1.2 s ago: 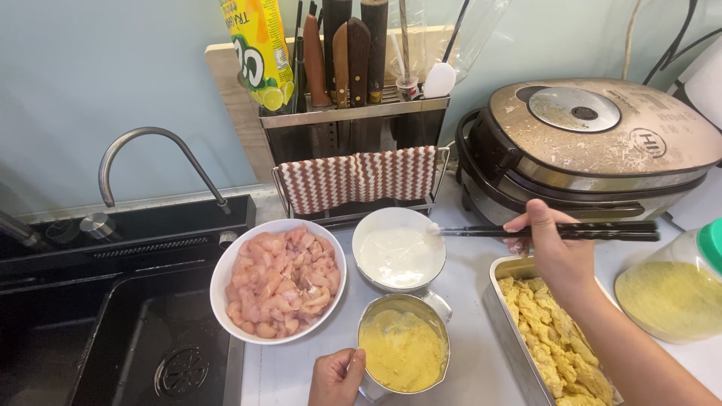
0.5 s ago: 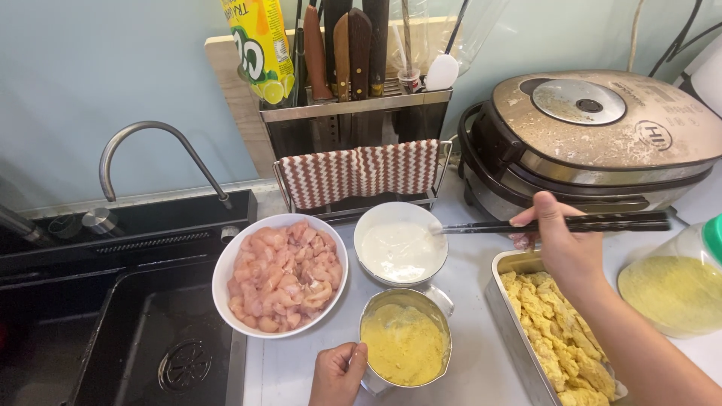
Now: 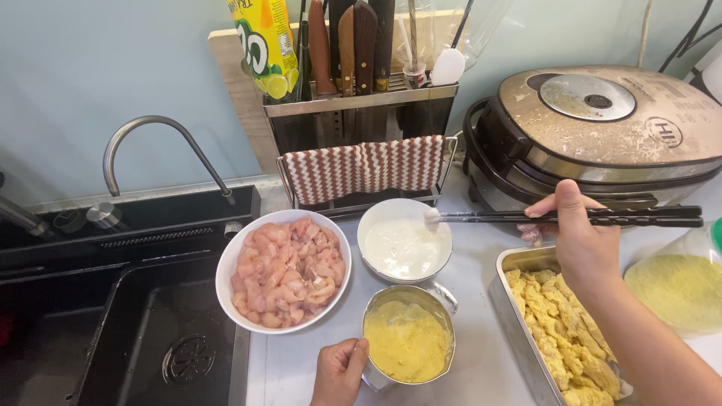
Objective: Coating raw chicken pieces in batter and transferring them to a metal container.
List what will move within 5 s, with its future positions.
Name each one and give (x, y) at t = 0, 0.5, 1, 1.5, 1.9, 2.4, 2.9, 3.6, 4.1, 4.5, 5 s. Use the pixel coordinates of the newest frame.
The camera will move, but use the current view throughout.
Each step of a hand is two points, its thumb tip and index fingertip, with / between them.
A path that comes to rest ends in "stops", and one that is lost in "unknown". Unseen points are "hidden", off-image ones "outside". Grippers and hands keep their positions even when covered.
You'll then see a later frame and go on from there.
pair of black chopsticks: (566, 217) (562, 220) (543, 265) (508, 244) (391, 190) (374, 189) stops
battered chicken piece: (432, 218) (441, 224) (417, 303) (402, 337) (402, 337) (402, 337) hidden hidden hidden hidden hidden
right hand: (564, 185)/(536, 213) (557, 189)/(533, 217) (542, 244)/(527, 268) (446, 259)/(442, 270) (365, 171)/(384, 199) (404, 348)/(404, 368) (398, 346)/(389, 306) (397, 355)/(386, 306) (390, 344)/(384, 316) (389, 346)/(379, 322) (390, 348)/(383, 316)

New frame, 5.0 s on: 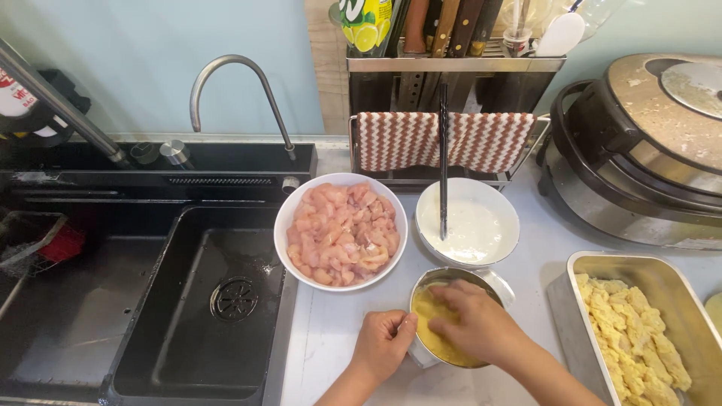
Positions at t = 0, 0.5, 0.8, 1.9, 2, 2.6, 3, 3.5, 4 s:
battered chicken piece: hidden (428, 318) (429, 316) hidden hidden hidden (436, 293) (625, 342) hidden
right hand: (436, 326)/(431, 293) (435, 325)/(425, 308) (436, 324)/(428, 303) (434, 323)/(426, 294) (435, 319)/(427, 297) (436, 320)/(428, 297) (437, 301)/(429, 300) (632, 344)/(616, 337) (530, 314)/(524, 310)

